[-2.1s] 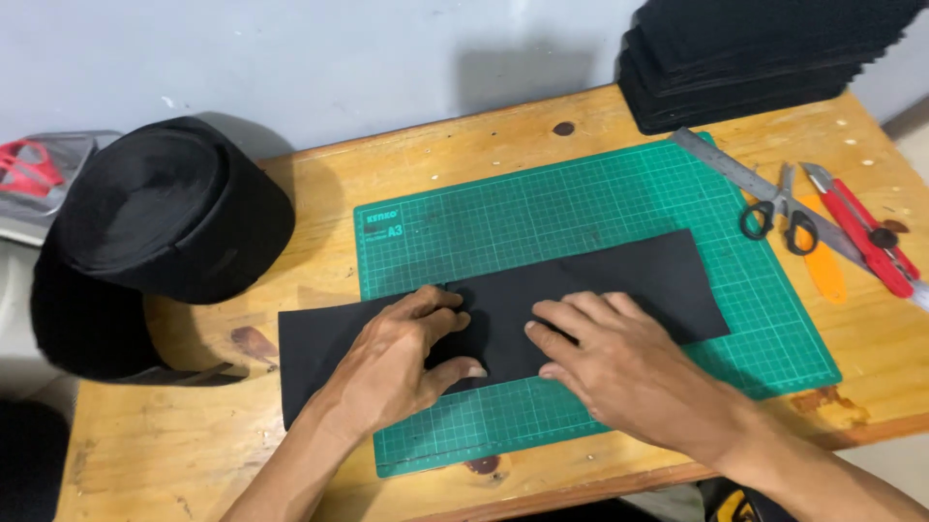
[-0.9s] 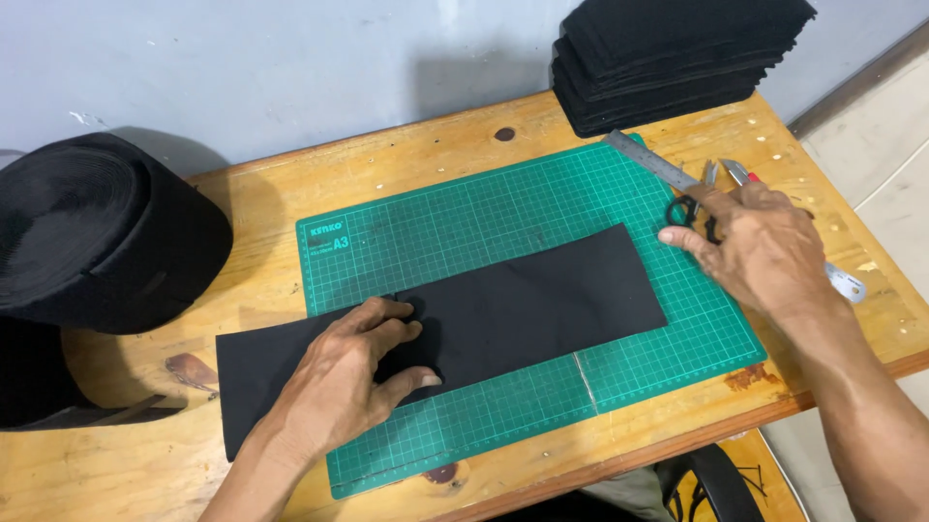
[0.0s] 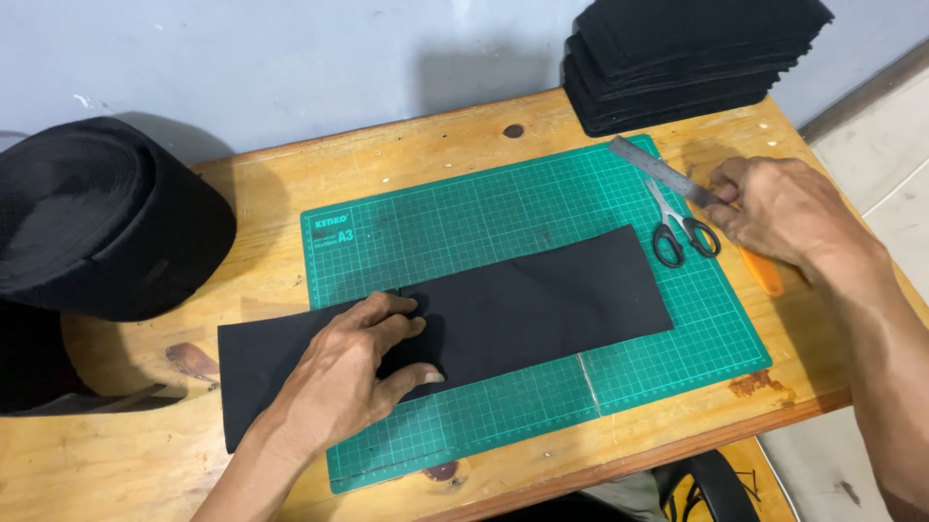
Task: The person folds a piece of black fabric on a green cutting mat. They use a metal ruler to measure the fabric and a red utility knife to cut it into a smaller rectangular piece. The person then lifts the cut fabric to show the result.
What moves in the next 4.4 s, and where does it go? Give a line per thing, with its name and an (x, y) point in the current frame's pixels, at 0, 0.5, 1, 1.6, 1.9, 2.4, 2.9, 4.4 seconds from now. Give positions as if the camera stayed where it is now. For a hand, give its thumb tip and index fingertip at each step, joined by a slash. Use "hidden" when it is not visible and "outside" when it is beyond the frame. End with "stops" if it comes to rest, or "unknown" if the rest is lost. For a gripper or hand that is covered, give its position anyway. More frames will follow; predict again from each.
steel ruler: (707, 199) (700, 196) (669, 201) (459, 353) (456, 353) (456, 352) (441, 352) (433, 355)
left hand: (434, 374)/(420, 333) (425, 375)/(420, 331) (429, 372)/(418, 322) (409, 352)/(417, 334) (409, 353)/(418, 338) (450, 350)/(430, 316) (453, 377)/(421, 286) (368, 256)/(364, 216)
right hand: (715, 207)/(742, 212) (730, 212)/(751, 216) (713, 210)/(691, 147) (459, 304)/(451, 282) (469, 311)/(461, 298) (487, 334)/(472, 313) (489, 336)/(468, 308) (499, 333)/(430, 314)

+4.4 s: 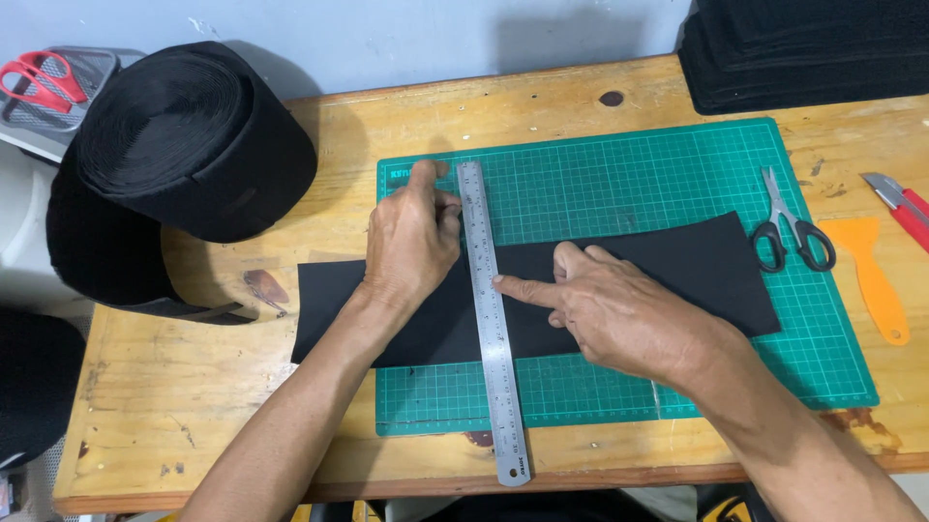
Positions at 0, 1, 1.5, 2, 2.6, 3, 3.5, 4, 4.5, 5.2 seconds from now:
steel ruler: (491, 323) (493, 325) (492, 326) (490, 327) (494, 328) (490, 321) (466, 324) (460, 338) stops
left hand: (441, 214)/(444, 172) (499, 174)/(488, 169) (512, 112)/(502, 99) (910, 456)/(911, 444) (513, 202)/(484, 144) (511, 212)/(470, 164) (480, 218)/(439, 195) (460, 311)/(455, 246) (461, 311)/(462, 254) (461, 314)/(463, 264)

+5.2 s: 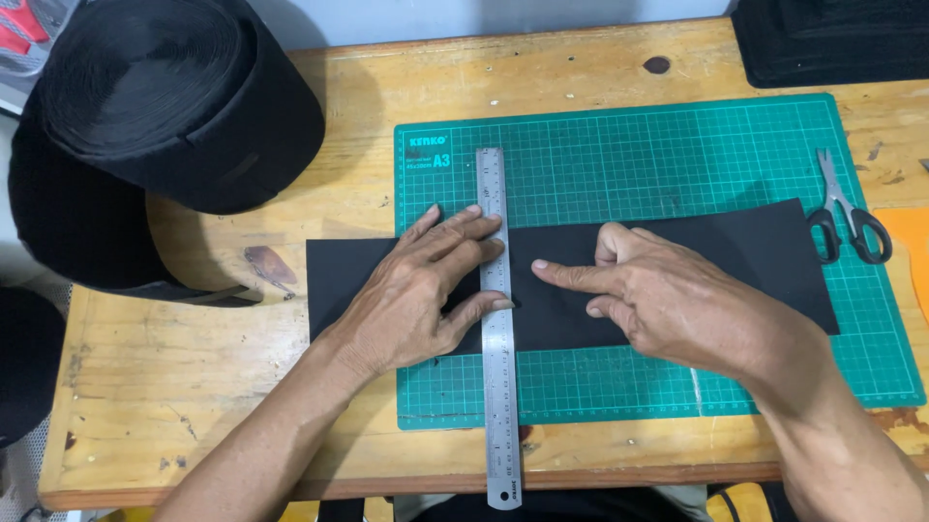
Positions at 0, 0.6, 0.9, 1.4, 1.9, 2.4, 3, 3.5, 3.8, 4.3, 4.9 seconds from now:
left hand: (503, 303)/(503, 247) (502, 348)/(499, 249) (501, 349)/(498, 250) (501, 352)/(496, 256) (501, 350)/(496, 255) (501, 350)/(496, 254) (501, 352)/(498, 251) (500, 350)/(497, 252) (500, 353)/(497, 252) (509, 387)/(494, 261) (508, 359)/(494, 278)
right hand: (607, 307)/(537, 266) (595, 316)/(535, 265) (590, 316)/(533, 266) (591, 315)/(531, 268) (608, 301)/(533, 265) (595, 310)/(534, 268) (592, 315)/(532, 266) stops

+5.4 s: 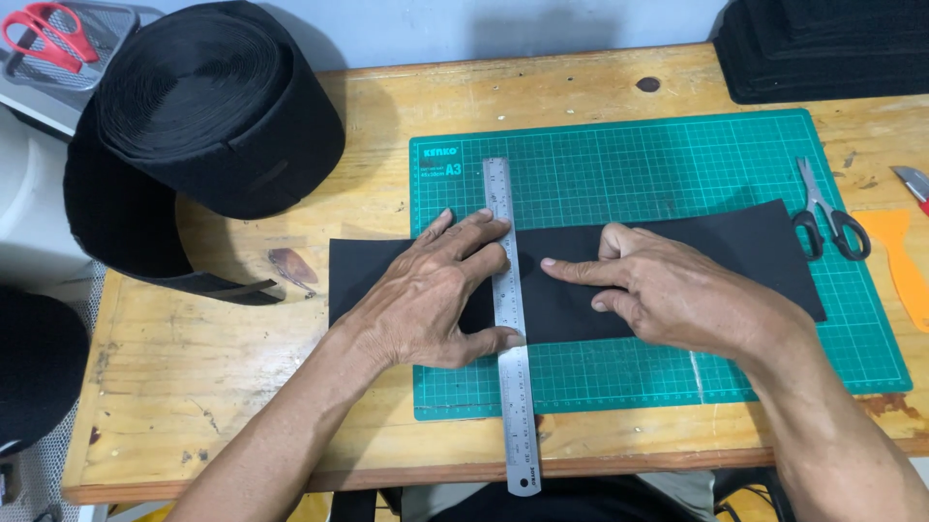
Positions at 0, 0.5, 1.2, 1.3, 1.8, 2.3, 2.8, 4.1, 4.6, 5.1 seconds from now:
red utility knife: (916, 187) (916, 187) (916, 187) (916, 187) (916, 187) (916, 187) (916, 187) (916, 187) outside outside
right hand: (592, 307)/(541, 264) (593, 306)/(542, 261) outside/(525, 431) outside/(525, 442) (497, 506)/(528, 446) (501, 506)/(529, 445) (501, 503)/(527, 446) (858, 296)/(840, 298) outside outside

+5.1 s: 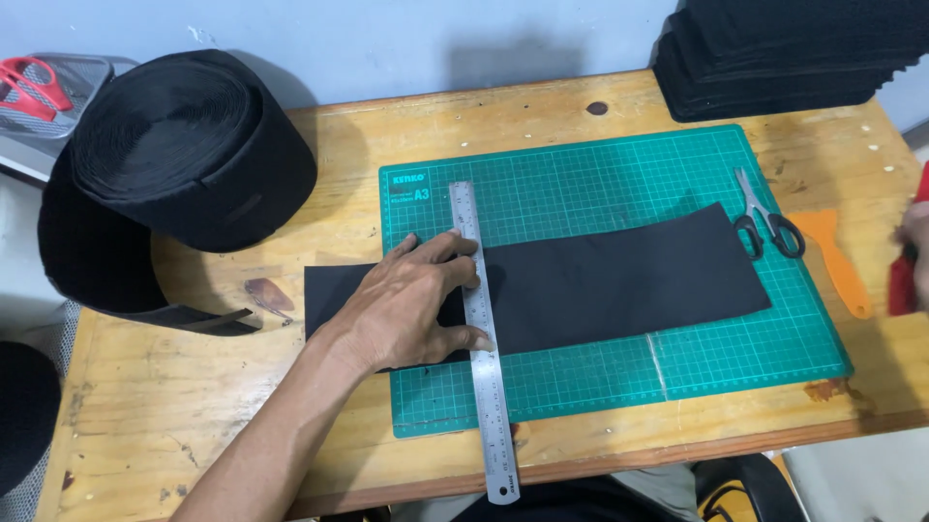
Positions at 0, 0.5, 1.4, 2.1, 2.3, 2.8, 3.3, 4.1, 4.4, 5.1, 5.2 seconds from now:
red utility knife: (913, 244) (533, 312) (494, 310) (488, 313) (486, 314) (493, 342) (500, 360) (517, 415) (520, 422) (533, 416) (549, 366)
right hand: (899, 223)/(900, 212) (524, 316)/(509, 268) (489, 302)/(481, 263) (489, 308)/(482, 258) (487, 313)/(482, 262) (489, 339)/(482, 286) (500, 353)/(492, 313) (511, 412)/(503, 336) (517, 426)/(506, 347) (534, 433)/(523, 340) (543, 366)/(540, 283)

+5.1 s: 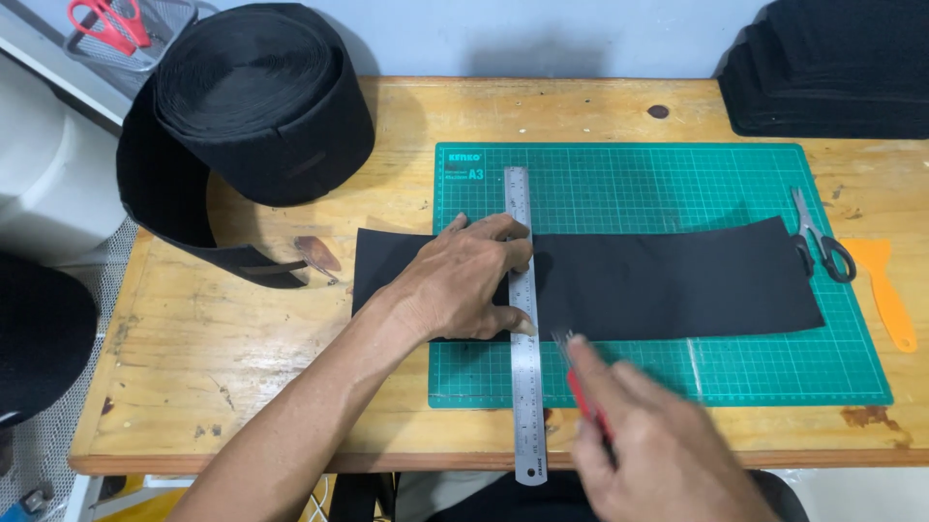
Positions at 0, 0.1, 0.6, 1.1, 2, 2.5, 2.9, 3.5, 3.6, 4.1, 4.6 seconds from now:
red utility knife: (588, 403) (613, 356) (558, 301) (553, 315) (571, 414) (887, 250) (884, 285) stops
long black fabric strip: (586, 286) (586, 286) (586, 286) (586, 286) (586, 286) (586, 286) (586, 286) (698, 312) (702, 315) (729, 273) (740, 276)
left hand: (526, 334)/(516, 280) (527, 331)/(516, 277) (518, 326)/(520, 281) (519, 324)/(520, 280) (528, 334)/(515, 282) (521, 328)/(516, 276) (522, 334)/(515, 281) (522, 334)/(516, 278) (523, 334)/(514, 280) (524, 326)/(516, 246) (485, 297)/(481, 232)
right hand: (576, 423)/(573, 331) (594, 358)/(597, 276) (553, 290)/(544, 239) (542, 313)/(532, 265) (566, 427)/(555, 347) (891, 263)/(901, 239) (902, 237)/(894, 242) (813, 317)/(828, 334) (819, 323)/(837, 339) (826, 307)/(890, 315) (514, 472)/(512, 425)

